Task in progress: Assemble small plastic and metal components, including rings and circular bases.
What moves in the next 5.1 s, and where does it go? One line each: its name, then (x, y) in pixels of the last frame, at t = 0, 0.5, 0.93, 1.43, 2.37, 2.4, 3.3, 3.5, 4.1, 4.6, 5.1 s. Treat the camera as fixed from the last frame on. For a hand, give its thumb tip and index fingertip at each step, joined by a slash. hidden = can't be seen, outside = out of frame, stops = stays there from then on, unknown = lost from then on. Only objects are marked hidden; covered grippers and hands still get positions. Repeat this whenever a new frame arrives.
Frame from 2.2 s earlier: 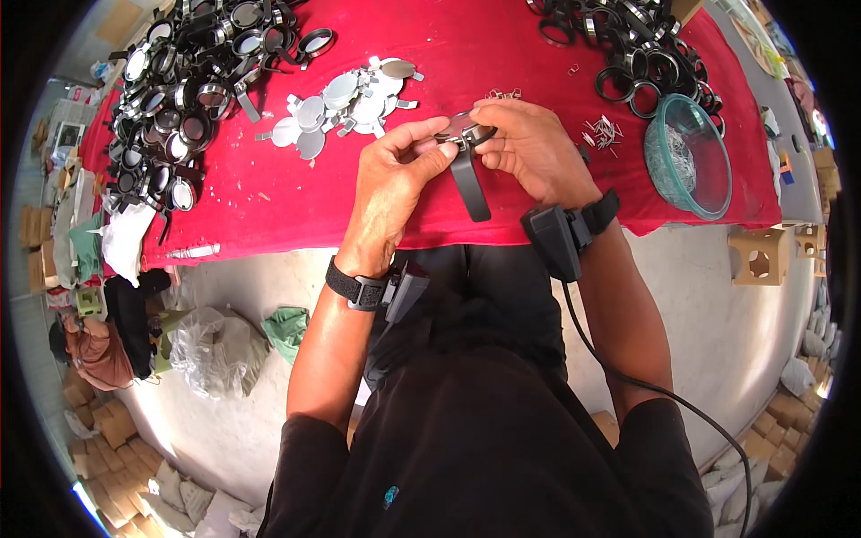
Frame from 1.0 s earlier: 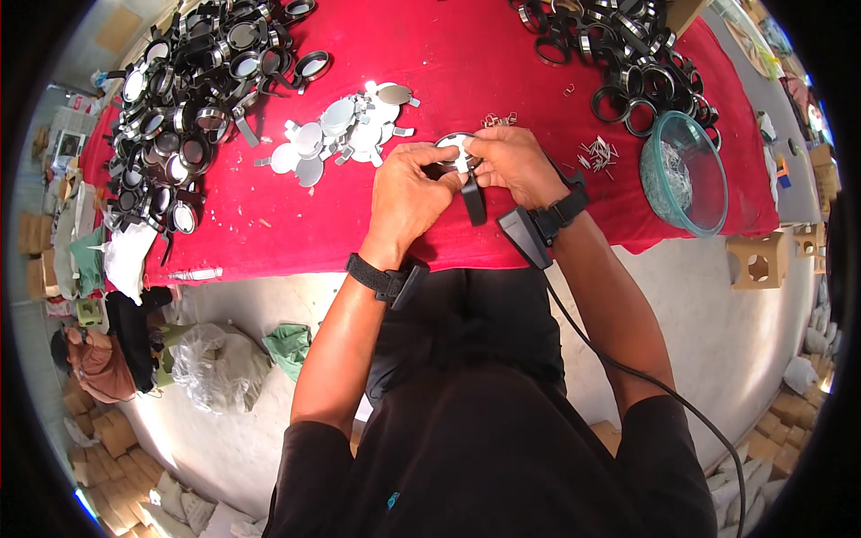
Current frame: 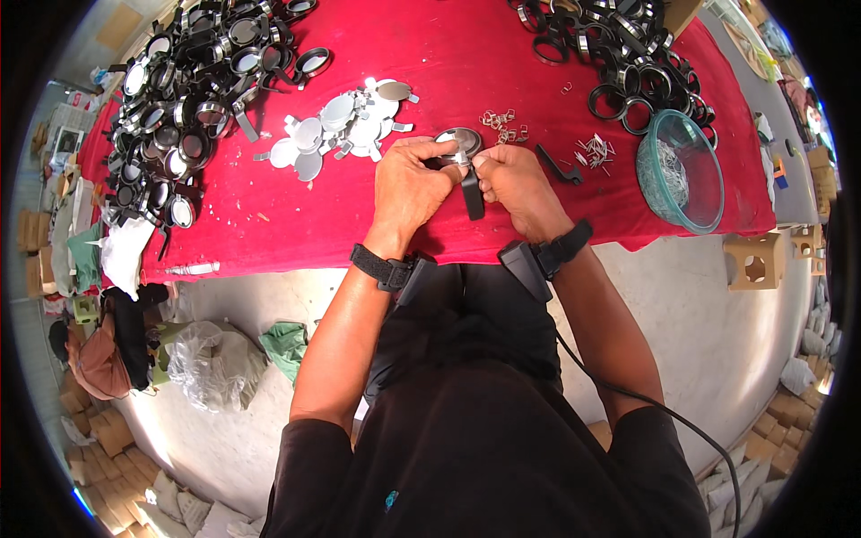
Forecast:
black handled ring with fitted metal lid: (460, 152) (460, 152) (463, 151) (466, 152) (463, 149) (464, 148) (449, 150) (438, 165) (460, 141) (439, 141) (246, 70)
black lever-shaped tool: (558, 167) (558, 167) (558, 167) (492, 139) (475, 154) (476, 155) (547, 150) stops
left hand: (459, 171)/(452, 147) (459, 172)/(452, 147) (463, 172)/(450, 143) (485, 191)/(459, 141) (480, 177)/(465, 142) (481, 178)/(465, 142) (458, 190)/(435, 140) (453, 203)/(430, 153) (440, 190)/(409, 159) (447, 188)/(439, 185) (269, 105)/(266, 109)
right hand: (474, 160)/(469, 169) (479, 178)/(476, 162) (555, 157)/(555, 136) (501, 157)/(500, 138) (483, 167)/(488, 152) (486, 168)/(490, 153) (470, 208)/(471, 186) (462, 221)/(459, 199) (473, 195)/(472, 184) (458, 202)/(454, 187) (495, 186)/(493, 177)

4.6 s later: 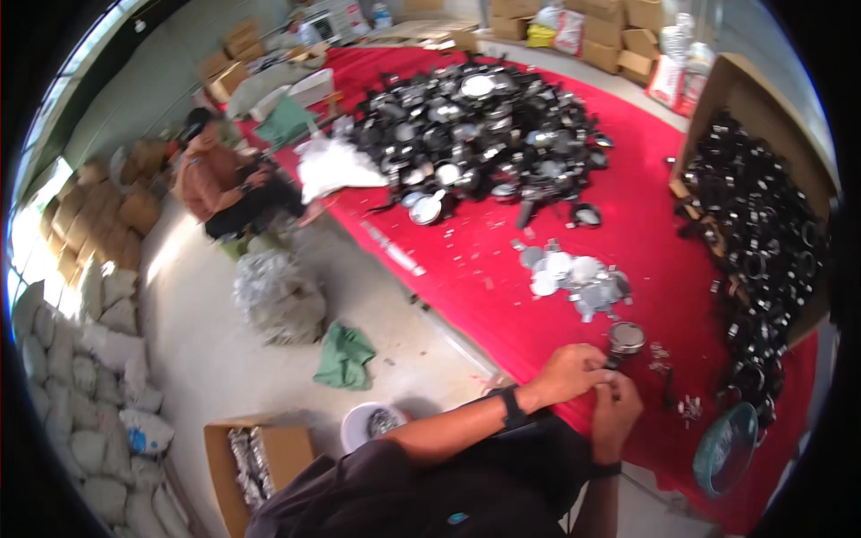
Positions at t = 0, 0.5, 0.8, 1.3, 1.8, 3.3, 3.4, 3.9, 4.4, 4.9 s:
black handled ring with fitted metal lid: (624, 342) (575, 198) (525, 59) hidden hidden hidden hidden hidden hidden hidden
black ring with handle: (716, 380) (716, 380) (716, 380) (716, 380) hidden (592, 336) (589, 332) (584, 333) stops
left hand: (607, 372)/(602, 367) (571, 235)/(564, 233) (543, 103)/(523, 98) (639, 272)/(638, 257) (703, 411)/(704, 395) (584, 308)/(582, 317) (583, 299)/(579, 314) (585, 309)/(580, 327) (581, 316)/(582, 320) (581, 316)/(580, 319)
right hand: (603, 384)/(608, 374) (624, 391)/(627, 384) (618, 394)/(622, 388) (643, 392)/(646, 388) (641, 408)/(642, 405) (665, 401)/(670, 397) (666, 397)/(670, 394) (657, 397)/(662, 394) (662, 406)/(667, 405) (651, 400)/(660, 393)

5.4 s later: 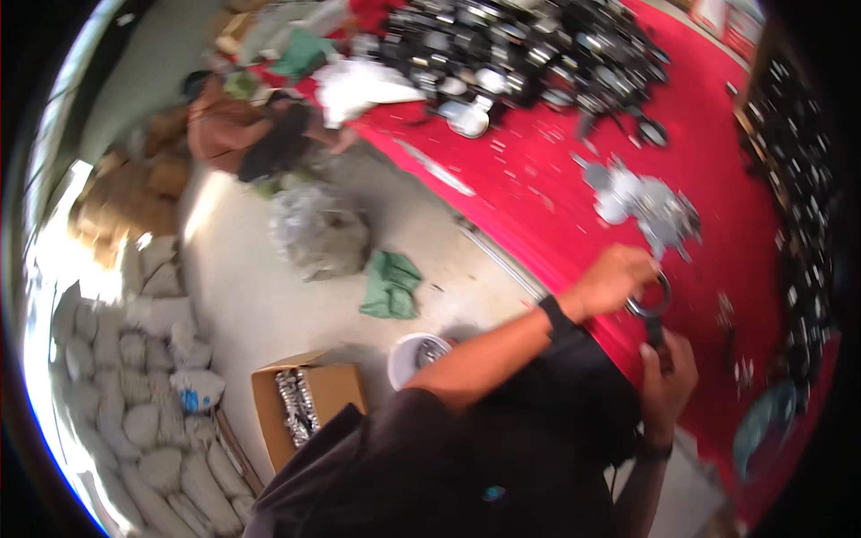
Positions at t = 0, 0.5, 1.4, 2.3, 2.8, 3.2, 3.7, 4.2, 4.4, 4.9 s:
black ring with handle: (648, 297) (694, 283) (703, 267) (703, 267) (703, 267) (701, 267) (700, 271) (701, 277) (700, 277) (694, 285)
round metal lid with tabs: hidden hidden (658, 194) (640, 310) (688, 336) (713, 349) (707, 346) stops
left hand: (656, 265)/(648, 286) (618, 227)/(616, 214) (647, 191)/(653, 186) (652, 296)/(648, 312) (664, 326)/(666, 309) (688, 276)/(696, 243) (689, 281)/(697, 261) (691, 281)/(701, 260) (691, 288)/(693, 272) (685, 298)/(686, 282)
right hand: (648, 347)/(659, 330) (677, 323)/(684, 320) (684, 324)/(686, 322) (659, 313)/(661, 301) (680, 327)/(681, 315) (716, 365)/(720, 360) (708, 363)/(714, 361) stops

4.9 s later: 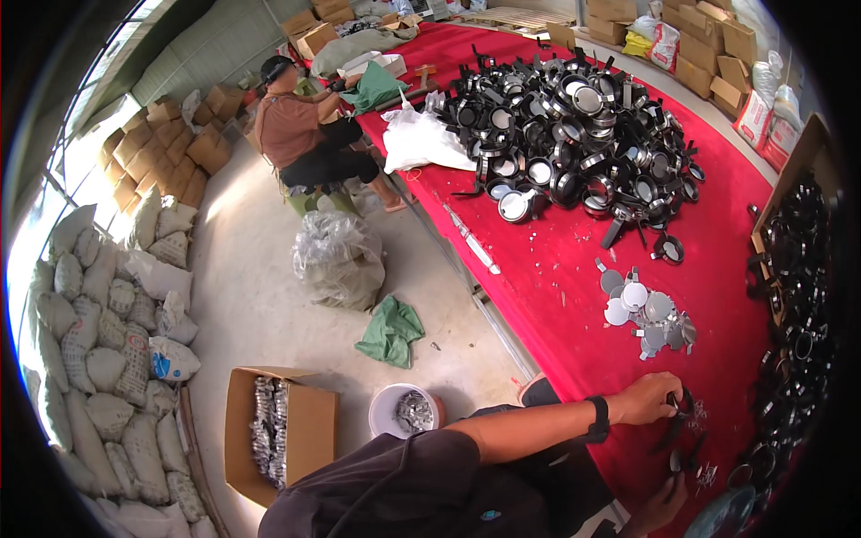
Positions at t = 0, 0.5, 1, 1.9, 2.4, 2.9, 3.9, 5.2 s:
black ring with handle: (681, 402) (685, 407) (676, 394) (675, 395) (678, 417) (668, 414) (671, 386) (679, 391)
round metal lid with tabs: (675, 460) (682, 430) (686, 393) (681, 394) (684, 413) (681, 402) (675, 381) (684, 385)
left hand: (670, 412)/(674, 398) (675, 412)/(688, 391) (665, 405)/(675, 374) (665, 408)/(677, 384) (669, 415)/(683, 398) (658, 426)/(680, 406) (643, 414)/(673, 382) (666, 398)/(681, 386)
right hand: (674, 478)/(682, 474) (672, 488)/(680, 484) (689, 411)/(693, 406) (677, 413)/(679, 409) (697, 417)/(682, 425) (663, 413)/(672, 397) (700, 421)/(707, 413) (676, 411)/(678, 403)

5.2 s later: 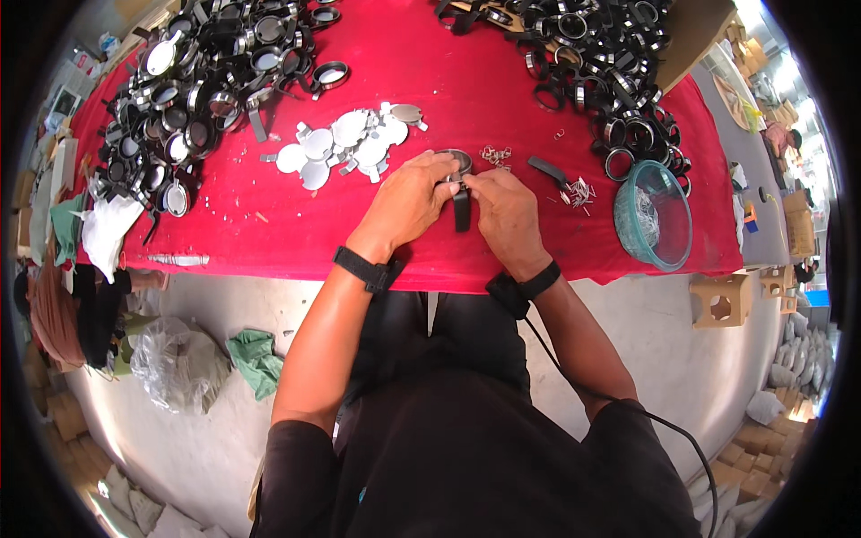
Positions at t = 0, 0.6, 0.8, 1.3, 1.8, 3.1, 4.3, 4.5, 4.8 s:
small metal hinge pin: hidden hidden hidden hidden hidden (486, 185) (450, 181) stops
right hand: (475, 189)/(468, 180) (472, 183)/(468, 170) (472, 187)/(468, 171) (471, 184)/(468, 167) (525, 194)/(530, 176) (495, 195)/(494, 194) (461, 176)/(463, 179) (462, 185)/(460, 183) (465, 199)/(460, 177)

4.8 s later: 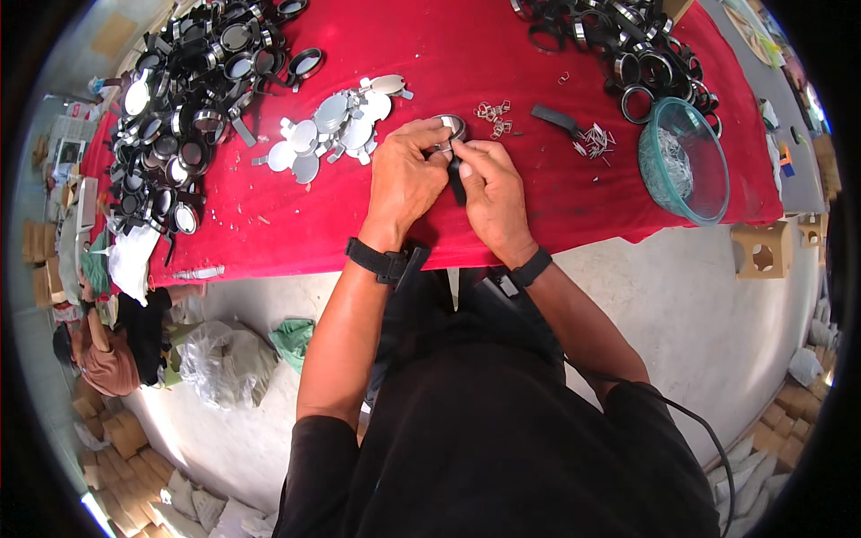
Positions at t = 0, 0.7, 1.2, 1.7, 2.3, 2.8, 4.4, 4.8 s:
black lever-shaped tool: (556, 118) (556, 118) (556, 118) (546, 116) (476, 126) (475, 132) (562, 126) (562, 126)
left hand: (440, 152)/(448, 127) (443, 152)/(448, 127) (444, 152)/(450, 127) (454, 172)/(450, 131) (478, 171)/(457, 126) (462, 155)/(462, 124) (452, 158)/(450, 132) (451, 156)/(450, 132)
right hand: (464, 165)/(456, 142) (461, 141)/(459, 148) (469, 161)/(464, 147) (562, 125)/(555, 110) (483, 139)/(480, 120) (469, 148)/(481, 136) (471, 144)/(473, 153) (466, 143)/(465, 152)

